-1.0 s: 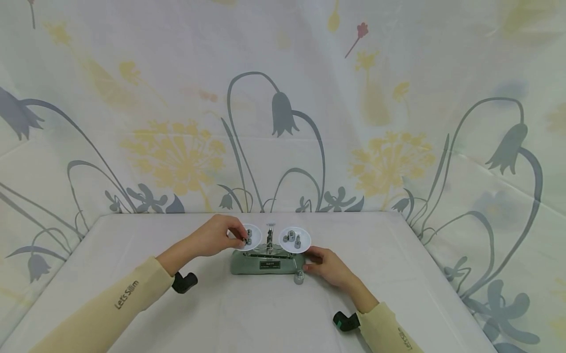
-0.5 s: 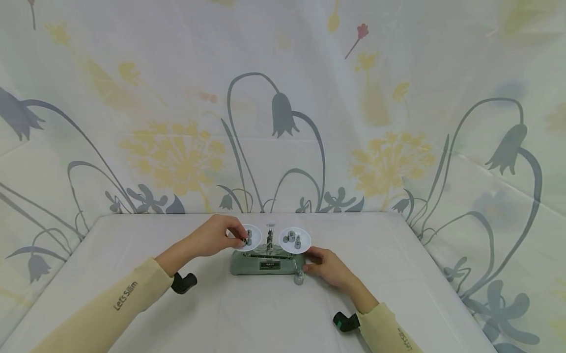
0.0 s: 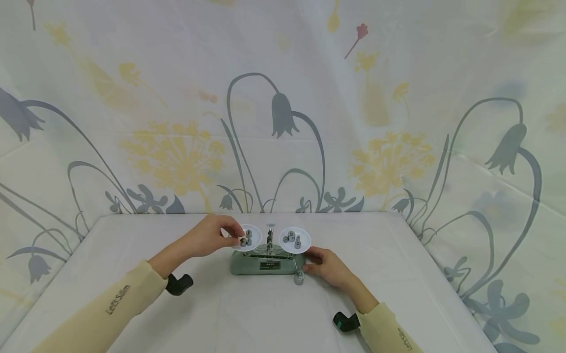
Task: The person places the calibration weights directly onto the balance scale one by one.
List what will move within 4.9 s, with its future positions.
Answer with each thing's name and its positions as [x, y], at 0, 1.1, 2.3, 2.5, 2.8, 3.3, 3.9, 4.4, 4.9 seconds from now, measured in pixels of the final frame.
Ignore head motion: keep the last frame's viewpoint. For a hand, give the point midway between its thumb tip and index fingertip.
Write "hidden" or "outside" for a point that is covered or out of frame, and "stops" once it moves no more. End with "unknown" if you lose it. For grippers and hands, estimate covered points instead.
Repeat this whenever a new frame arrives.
silver calibration weight with knob: [299, 277] [299, 277] [299, 277] [299, 277] [299, 277] [300, 277] [304, 285] [305, 296] [305, 296]
left hand: [243, 239] [255, 262] [289, 285] [293, 285] [295, 282] [301, 277] [306, 284] [308, 296] [307, 297]

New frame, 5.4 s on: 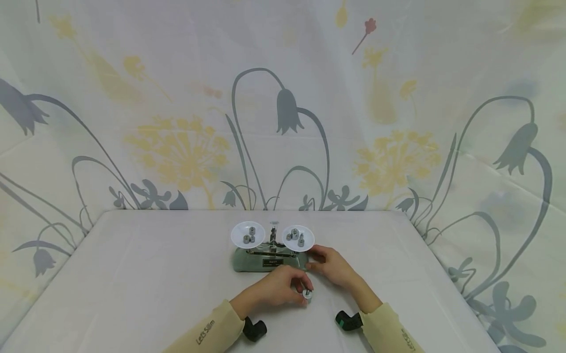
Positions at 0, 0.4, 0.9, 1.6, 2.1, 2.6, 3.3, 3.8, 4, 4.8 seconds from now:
silver calibration weight with knob: [308, 295] [308, 293] [305, 291] [295, 285] [277, 283] [258, 277] [234, 259] [226, 245] [228, 240] [241, 233]
left hand: [311, 295] [311, 295] [310, 294] [298, 289] [282, 284] [262, 279] [240, 261] [232, 247] [234, 243] [248, 236]

